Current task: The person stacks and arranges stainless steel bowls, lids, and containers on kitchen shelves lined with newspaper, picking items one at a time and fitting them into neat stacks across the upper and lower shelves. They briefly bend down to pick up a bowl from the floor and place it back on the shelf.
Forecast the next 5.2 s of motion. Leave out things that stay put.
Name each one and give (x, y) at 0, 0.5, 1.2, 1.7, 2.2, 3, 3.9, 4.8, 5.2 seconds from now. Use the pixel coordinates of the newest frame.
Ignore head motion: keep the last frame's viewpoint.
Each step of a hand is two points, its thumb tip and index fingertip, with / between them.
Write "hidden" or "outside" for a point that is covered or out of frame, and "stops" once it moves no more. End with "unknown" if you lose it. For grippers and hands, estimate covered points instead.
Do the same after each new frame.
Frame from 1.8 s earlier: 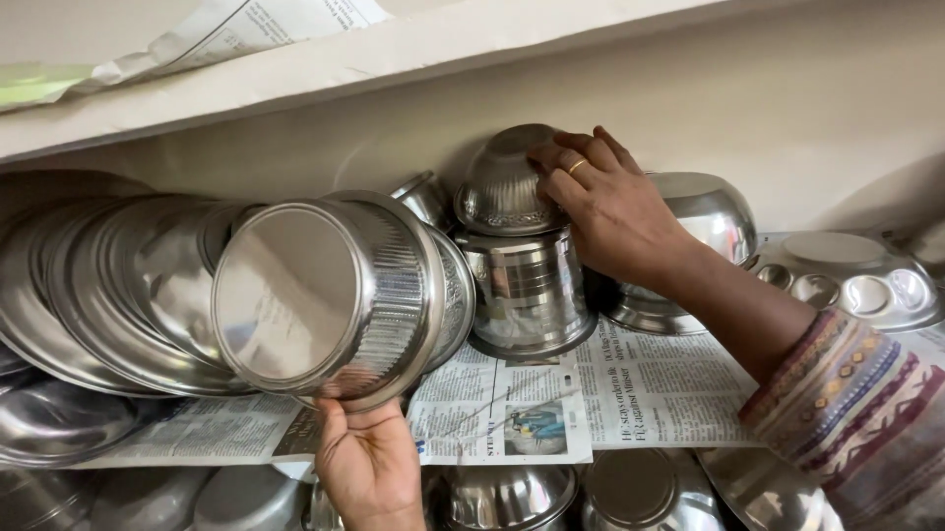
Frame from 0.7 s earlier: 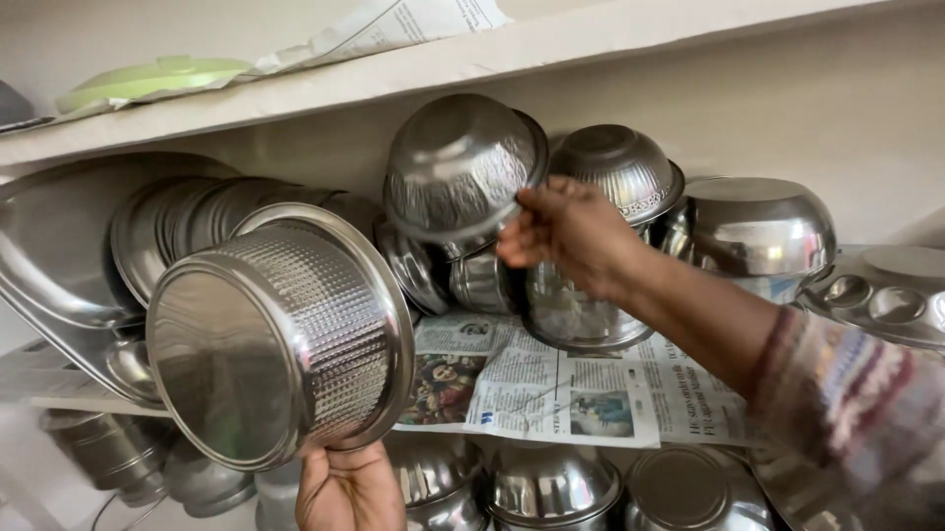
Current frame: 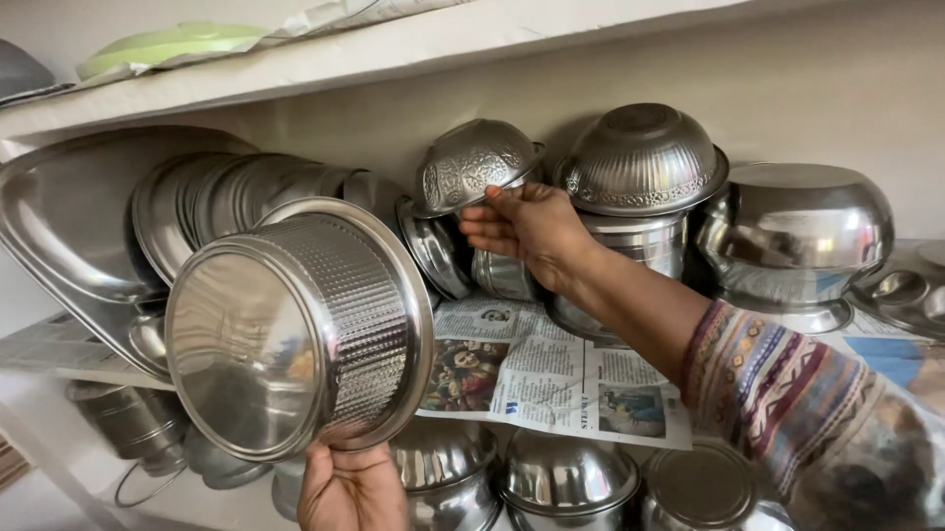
ribbed steel pot with flat base: (298, 332) (303, 341) (298, 339) (479, 310) (759, 257) (870, 181) (849, 206) (667, 432) (655, 434)
small floral-embossed steel bowl: (474, 168) (484, 168) (472, 195) stops
steel bowl with round dimples: (908, 292) (908, 292) (908, 292) (908, 292) (908, 292) (908, 292) (908, 292) outside outside
left hand: (311, 434)/(315, 403) (308, 438)/(318, 407) (309, 436)/(320, 406) (422, 412)/(410, 362) (656, 329)/(664, 290) (811, 251)/(808, 241) (737, 251)/(752, 255) (592, 342)/(601, 339) (586, 336)/(585, 333)
right hand: (498, 185)/(482, 200) (501, 190)/(477, 204) (494, 227)/(478, 249) (616, 225)/(572, 220) (894, 209)/(852, 197) outside/(930, 135) outside outside outside

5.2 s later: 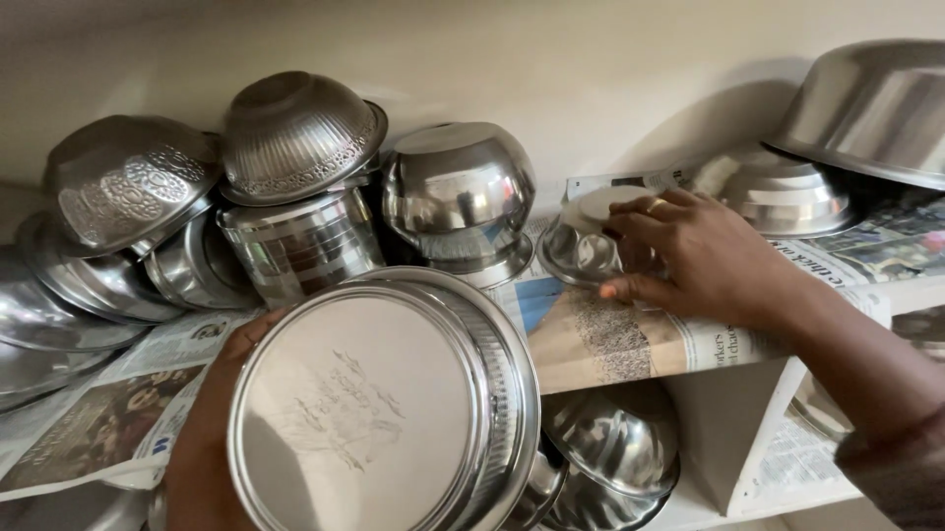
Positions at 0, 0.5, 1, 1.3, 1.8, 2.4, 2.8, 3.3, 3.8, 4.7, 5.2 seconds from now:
ribbed steel pot with flat base: (382, 406) (403, 411) (408, 422) (396, 438) (411, 409) (416, 420) (416, 427) (411, 432) (418, 432) (411, 439) (407, 442)
steel bowl with round dimples: (608, 236) (643, 336) (446, 167) (97, 81) outside outside outside outside (14, 199) outside (0, 215)
left hand: (284, 327)/(296, 321) (294, 316)/(311, 313) (293, 314)/(320, 322) (281, 325)/(323, 334) (317, 326)/(342, 343) (320, 329)/(345, 351) (322, 332)/(350, 352) (319, 334)/(350, 349) (327, 339)/(357, 353) stops
right hand: (611, 298)/(610, 229) (704, 353)/(678, 310) (508, 262)/(521, 92) (219, 85)/(109, 2) (62, 109)/(12, 77) (55, 179)/outside (37, 207)/outside (57, 241)/(0, 133) (107, 276)/outside (82, 270)/outside (99, 298)/outside

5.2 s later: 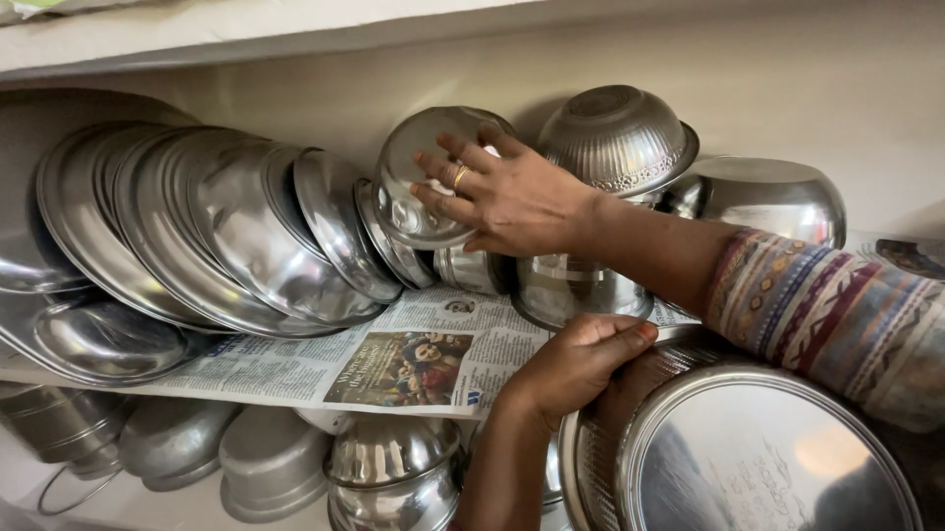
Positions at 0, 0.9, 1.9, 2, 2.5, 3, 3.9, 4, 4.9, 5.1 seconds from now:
ribbed steel pot with flat base: (732, 440) (745, 444) (746, 444) (744, 444) (721, 442) (717, 440) (719, 439) (721, 442) (733, 460) (734, 461)
steel bowl with round dimples: (440, 174) (457, 139) (434, 129) (454, 118) (656, 79) (774, 110) (741, 102) (718, 95) (667, 125) (663, 117)
right hand: (463, 251)/(416, 187) (528, 144)/(541, 122) (502, 162)/(467, 113) (526, 167)/(486, 121) (739, 137)/(731, 94) (872, 135)/(877, 113) (825, 91)/(848, 79) (809, 75)/(823, 60) (706, 187)/(740, 104) (708, 170)/(722, 96)

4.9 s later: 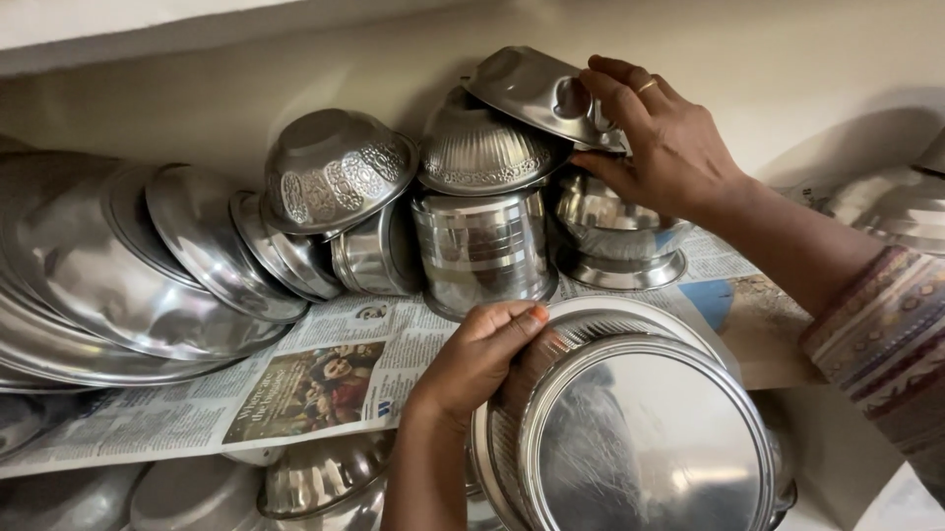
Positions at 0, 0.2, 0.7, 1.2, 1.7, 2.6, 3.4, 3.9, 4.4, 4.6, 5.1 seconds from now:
ribbed steel pot with flat base: (623, 420) (621, 424) (611, 434) (613, 437) (526, 431) (505, 441) (753, 381) (778, 350) outside outside outside
steel bowl with round dimples: (543, 97) (538, 90) (498, 118) (485, 126) (492, 120) (490, 146) stops
left hand: (539, 309)/(557, 315) (539, 309)/(560, 319) (535, 307)/(558, 319) (538, 303)/(559, 319) (495, 294)/(516, 315) (459, 308)/(476, 342) (570, 310)/(594, 312) (577, 297)/(601, 297) (674, 271)/(708, 281) (704, 243)/(732, 243) (744, 229)/(766, 277)
right hand: (574, 159)/(591, 73) (573, 143)/(573, 67) (523, 192)/(507, 106) (520, 202)/(511, 101) (506, 191)/(496, 98) (618, 231)/(644, 88) outside unknown

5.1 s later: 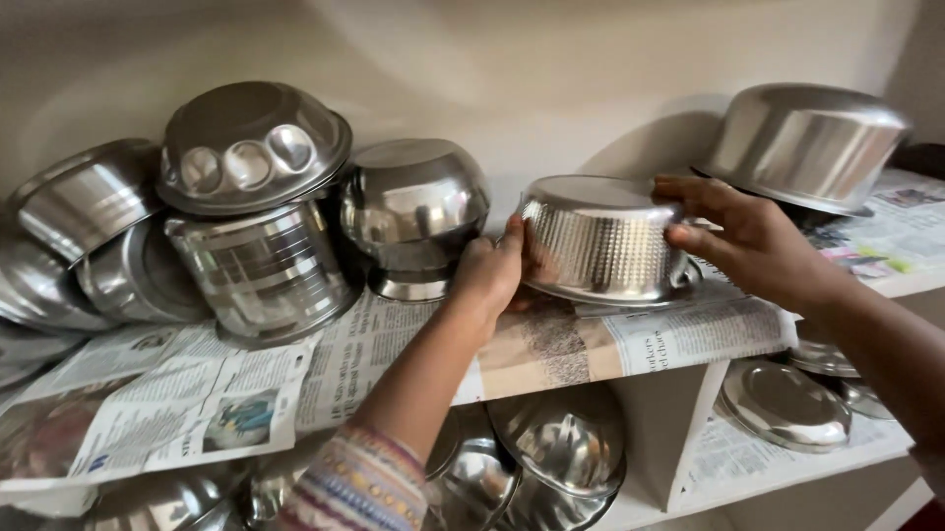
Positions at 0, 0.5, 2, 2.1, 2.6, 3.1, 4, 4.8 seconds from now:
plain shallow steel bowl: (673, 196) (673, 196) (740, 214) (737, 227) (742, 215) (755, 152) (616, 196) (614, 200)
large smooth steel pot: (805, 148) (805, 148) (855, 138) (857, 141) (896, 113) (913, 121) (765, 170) (745, 195)
left hand: (511, 225)/(532, 270) (592, 297)/(522, 315) (772, 229)/(695, 182) (790, 220)/(704, 166) (785, 231)/(699, 165) (808, 153)/(698, 93) (657, 219)/(584, 155) (659, 199)/(597, 150)
right hand: (677, 241)/(667, 185) (685, 232)/(680, 219) (840, 203)/(858, 211) (864, 208)/(887, 215) (906, 185)/(917, 222) (905, 182)/(910, 232) (842, 221)/(853, 218) (798, 254)/(821, 252)

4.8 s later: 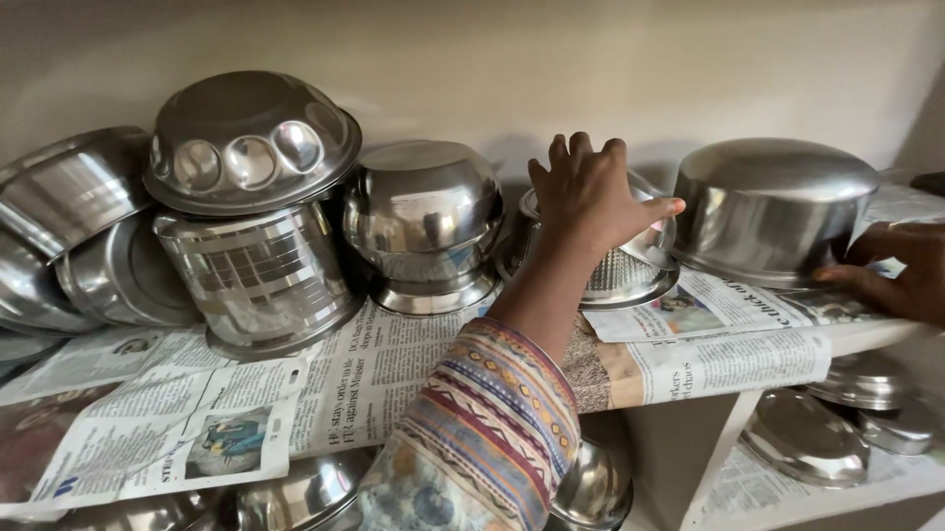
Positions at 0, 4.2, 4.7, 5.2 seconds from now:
left hand: (677, 212)/(612, 157) outside unknown
right hand: (816, 273)/(840, 273) outside outside outside

